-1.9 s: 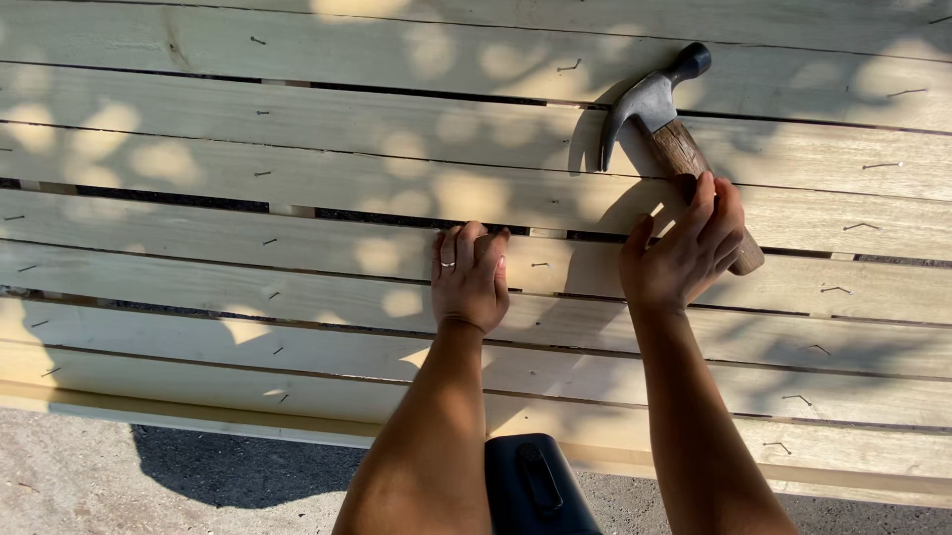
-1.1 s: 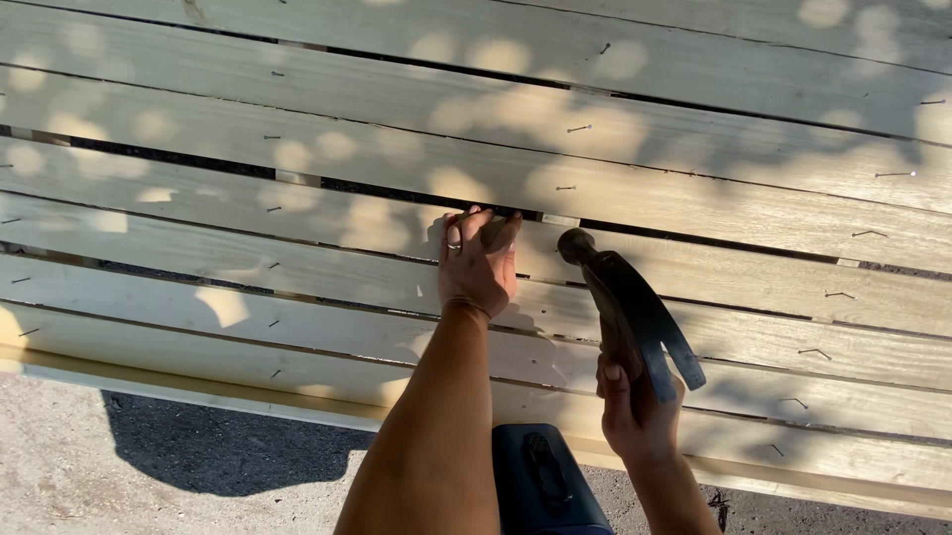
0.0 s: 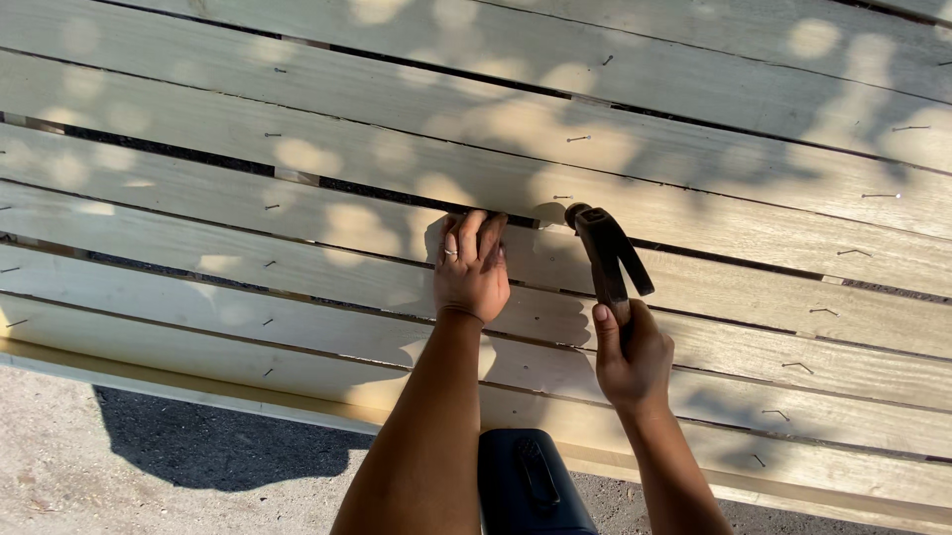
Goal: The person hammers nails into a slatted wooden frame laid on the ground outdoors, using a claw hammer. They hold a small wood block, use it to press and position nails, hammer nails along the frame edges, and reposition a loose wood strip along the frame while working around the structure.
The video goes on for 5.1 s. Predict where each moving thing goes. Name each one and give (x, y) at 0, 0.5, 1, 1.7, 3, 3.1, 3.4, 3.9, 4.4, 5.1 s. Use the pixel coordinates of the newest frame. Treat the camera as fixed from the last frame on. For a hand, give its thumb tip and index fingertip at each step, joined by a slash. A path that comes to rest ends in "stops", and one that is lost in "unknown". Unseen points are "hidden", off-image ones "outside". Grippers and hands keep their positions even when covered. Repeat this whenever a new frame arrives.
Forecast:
claw hammer with wooden handle: (607, 270) (709, 63) (709, 63) (709, 63) (709, 63) (709, 63) (709, 63) (709, 63) (709, 63) (710, 54)
left hand: (499, 247)/(501, 213) (503, 248)/(504, 208) (534, 210)/(533, 155) (533, 208)/(529, 157) (534, 193)/(531, 136) (533, 191)/(531, 136) (535, 188)/(533, 136) (529, 189)/(527, 134) stops
right hand: (600, 305)/(608, 321) (634, 171)/(681, 124) (604, 213)/(653, 174) (605, 208)/(654, 175) (607, 188)/(652, 151) (606, 188)/(653, 152) (607, 189)/(653, 152) (601, 192)/(648, 151) (602, 196)/(650, 154) (693, 92)/(770, 44)

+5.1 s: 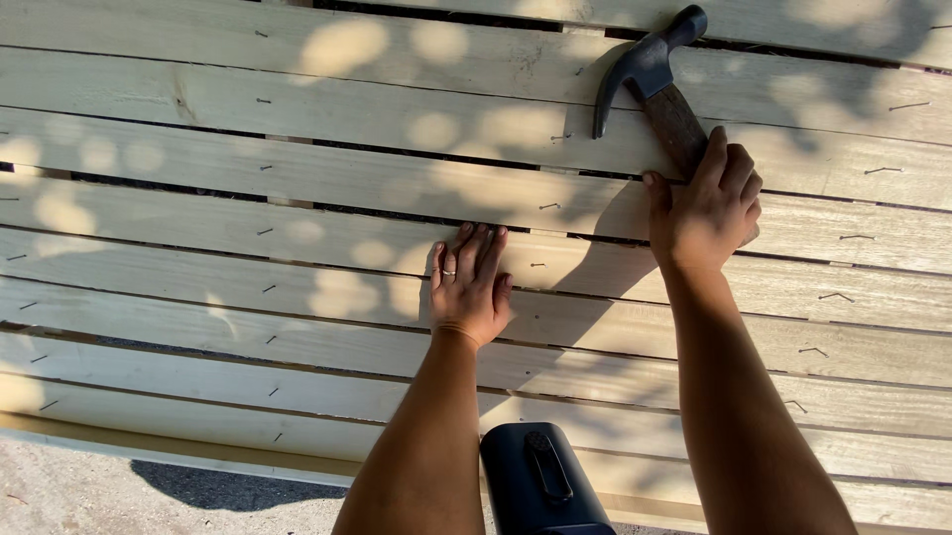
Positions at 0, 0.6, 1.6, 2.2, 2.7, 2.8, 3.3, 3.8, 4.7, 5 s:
claw hammer with wooden handle: (677, 126) (609, 348) (595, 331) (644, 246) (717, 80) (717, 80) (717, 80) (717, 80) (622, 230) (576, 266)
left hand: (507, 276)/(499, 229) (503, 290)/(496, 241) (494, 290)/(487, 244) (498, 286)/(494, 244) (500, 287)/(496, 243) (504, 276)/(500, 236) (522, 220)/(525, 185) (520, 216)/(525, 183) (511, 225)/(517, 188) (515, 217)/(515, 186)
right hand: (653, 181)/(718, 143) (569, 393)/(580, 377) (564, 372)/(573, 374) (658, 284)/(681, 265) (597, 225)/(620, 177) (596, 227)/(619, 184) (596, 226)/(621, 191) (633, 183)/(662, 157) (604, 284)/(597, 277) (577, 303)/(578, 297)

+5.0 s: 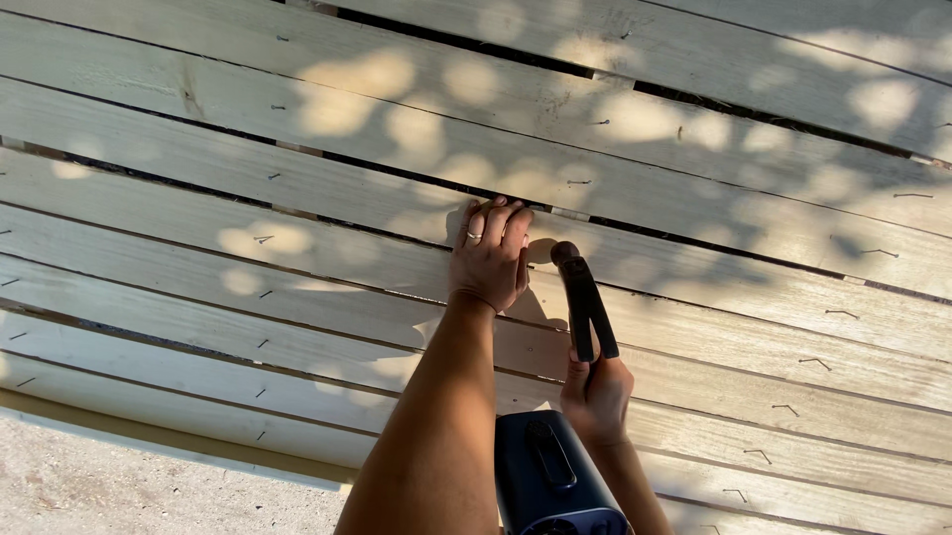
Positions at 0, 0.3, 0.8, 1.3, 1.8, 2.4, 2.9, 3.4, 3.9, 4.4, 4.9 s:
claw hammer with wooden handle: (583, 305) (606, 354) (592, 278) (651, 247) (776, 81) stops
small wood block: outside outside outside outside outside outside outside outside outside outside (485, 37)
left hand: (524, 239)/(529, 209) (521, 241)/(526, 217) (520, 238)/(519, 217) (517, 235)/(520, 204) (525, 246)/(535, 214) (557, 204)/(555, 149) (557, 201)/(554, 145) (556, 197)/(558, 144) (553, 197)/(554, 143) (525, 9)/outside (488, 138)/(434, 87)
right hand: (580, 342)/(580, 333) (587, 330)/(585, 328) (587, 320)/(580, 333) (637, 273)/(625, 299) (650, 188)/(679, 151) (631, 212)/(671, 167) (635, 206)/(673, 165) (637, 208)/(676, 163) (630, 144)/(671, 99) (613, 112)/(658, 63) (607, 133)/(651, 78)

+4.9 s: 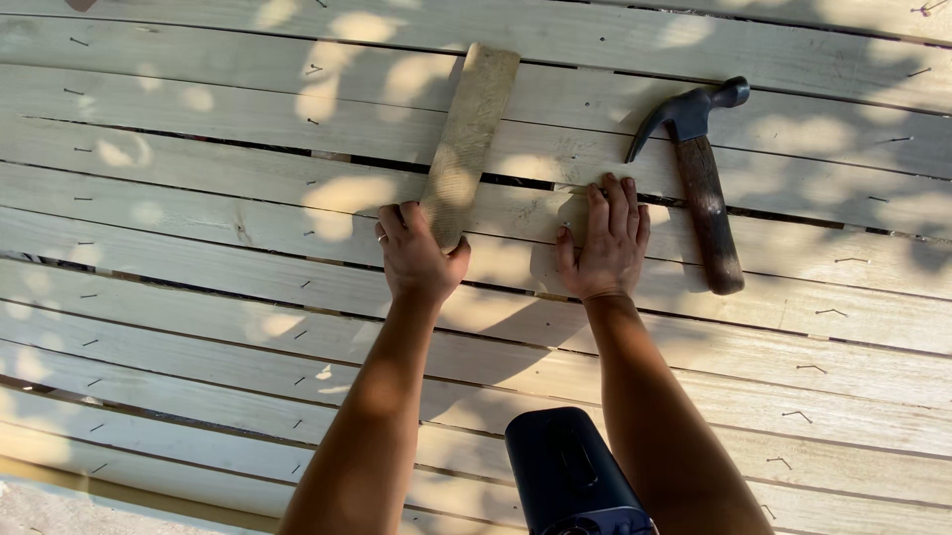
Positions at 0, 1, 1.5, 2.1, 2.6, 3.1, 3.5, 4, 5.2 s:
claw hammer with wooden handle: (699, 178) (699, 178) (684, 188) (624, 338) (611, 355) (605, 350) (653, 361) (573, 328) (642, 301)
small wood block: (467, 146) (488, 289) (475, 238) (475, 258) (474, 249) (477, 245) (478, 247) (487, 248) (431, 227)
left hand: (466, 241)/(419, 208) (455, 344)/(463, 307) (457, 249)/(462, 248) (464, 256)/(464, 259) (461, 255)/(467, 260) (466, 254)/(470, 259) (465, 249)/(463, 255) (472, 256)/(468, 257) (422, 235)/(428, 223)
right hand: (564, 228)/(593, 184) (484, 318)/(477, 275) (663, 252)/(717, 219) (600, 364)/(601, 361) (594, 369)/(591, 386) (581, 376)/(584, 370) (604, 388)/(616, 344) (564, 347)/(573, 346) (623, 328)/(648, 326)

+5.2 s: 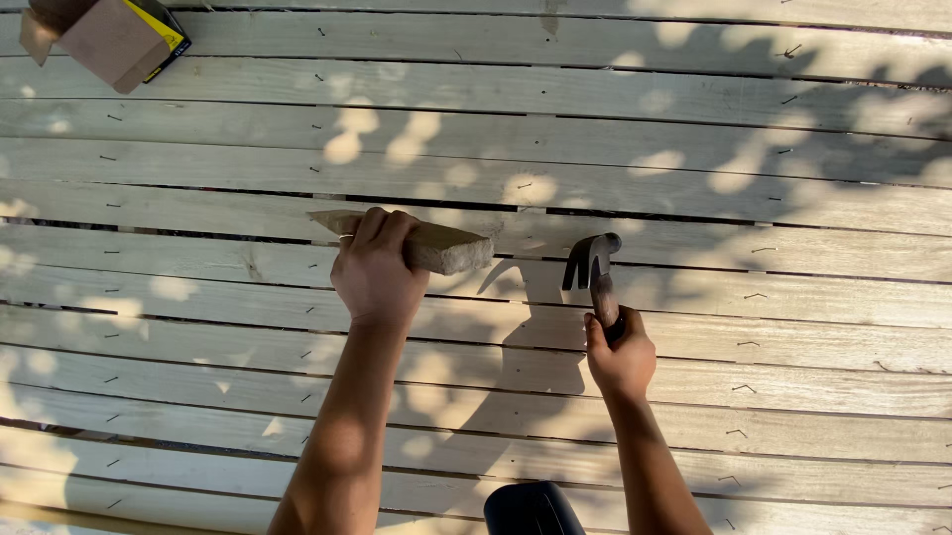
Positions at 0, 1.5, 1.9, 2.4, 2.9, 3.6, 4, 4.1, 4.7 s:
claw hammer with wooden handle: (602, 290) (575, 300) (566, 271) (573, 319) (557, 267) (519, 326) (662, 325) (659, 323) (557, 275)
small wood block: (416, 242) (456, 217) (463, 211) (406, 214) (418, 230) (445, 271) (449, 262) (450, 265) (453, 252)
left hand: (408, 240)/(412, 228) (456, 211)/(469, 204) (458, 207)/(471, 198) (410, 228)/(410, 212) (415, 256)/(419, 235) (453, 256)/(458, 257) (445, 259)/(459, 248) stops
right hand: (589, 314)/(611, 312) (565, 318)/(570, 318) (558, 284)/(556, 299) (567, 328)/(562, 345) (548, 263)/(554, 289) (518, 376)/(512, 363) (653, 342)/(631, 342) (651, 341)/(629, 341) (550, 281)/(559, 294)

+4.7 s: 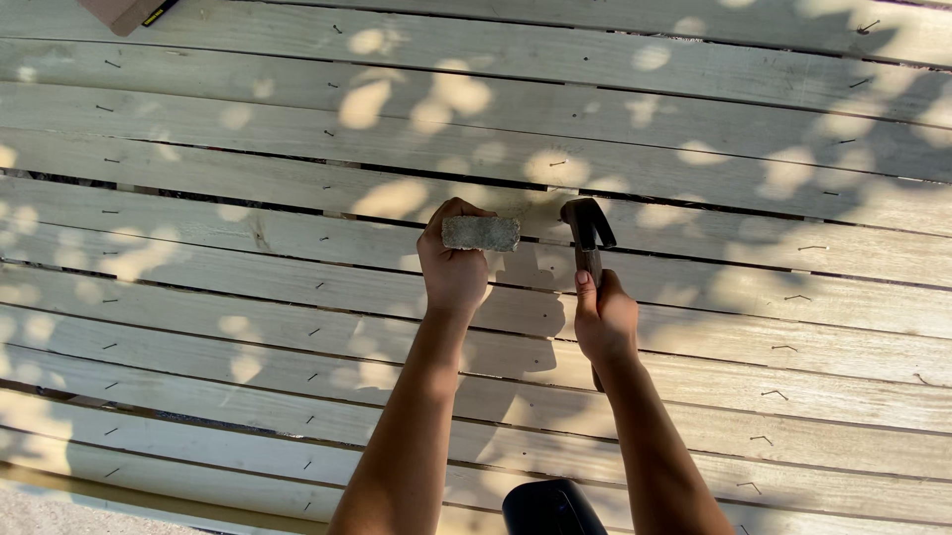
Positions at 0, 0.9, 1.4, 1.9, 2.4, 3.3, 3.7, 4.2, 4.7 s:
claw hammer with wooden handle: (588, 265) (580, 255) (631, 238) (670, 29) (626, 126) (668, 247) (614, 280) (638, 218) (635, 221)
small wood block: (480, 233) (441, 198) (478, 107) (507, 91) (514, 96) (498, 117) (499, 127) (499, 123) (502, 113)
left hand: (468, 240)/(484, 225) (448, 199)/(452, 184) (472, 105)/(481, 80) (489, 96)/(509, 63) (494, 106)/(508, 88) (492, 127)/(501, 113) (492, 142)/(501, 121) (489, 136)/(502, 119) (493, 128)/(504, 107)
right hand: (580, 270)/(588, 284) (574, 260)/(573, 283) (635, 226)/(610, 256) (695, 59)/(646, 115) (635, 142)/(629, 201) (664, 244)/(644, 273) (606, 282)/(603, 307) (624, 256)/(607, 259) (620, 246)/(600, 221)

